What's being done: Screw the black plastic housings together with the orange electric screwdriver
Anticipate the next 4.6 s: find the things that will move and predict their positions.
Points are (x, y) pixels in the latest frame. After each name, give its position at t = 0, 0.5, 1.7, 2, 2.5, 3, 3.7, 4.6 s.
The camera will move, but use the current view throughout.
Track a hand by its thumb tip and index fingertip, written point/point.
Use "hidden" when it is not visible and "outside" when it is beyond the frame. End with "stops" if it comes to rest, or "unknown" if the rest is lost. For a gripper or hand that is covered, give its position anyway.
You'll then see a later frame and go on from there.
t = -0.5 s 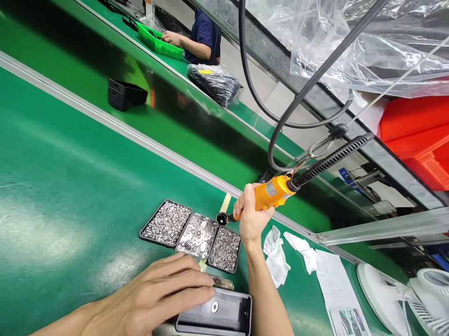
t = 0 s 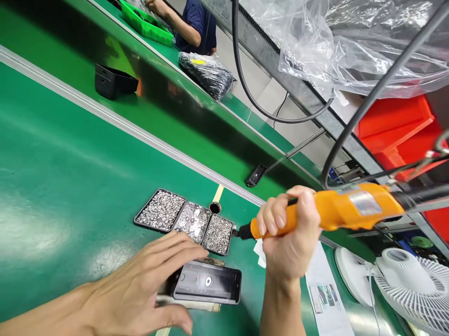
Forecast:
orange electric screwdriver: (323, 212) (306, 272) (296, 294) (356, 271) (256, 155) stops
black plastic housing: (207, 283) (205, 286) (200, 285) (207, 284) (220, 285) (193, 221) (192, 233) (192, 232)
crumpled white cloth: (260, 252) (260, 252) (260, 252) (260, 252) (262, 237) (251, 232) (201, 224) (215, 224)
left hand: (193, 329)/(207, 257) (194, 323)/(209, 265) (197, 292)/(206, 271) (195, 295)/(207, 267) (225, 293)/(232, 258) (196, 206)/(209, 214) (193, 215)/(198, 210) (195, 212)/(205, 214)
right hand: (304, 190)/(293, 196) (274, 250)/(267, 252) (255, 271)/(245, 265) (317, 242)/(303, 232) (263, 235)/(264, 225) (266, 242)/(267, 229) (196, 250)/(193, 235) (234, 230)/(226, 233)

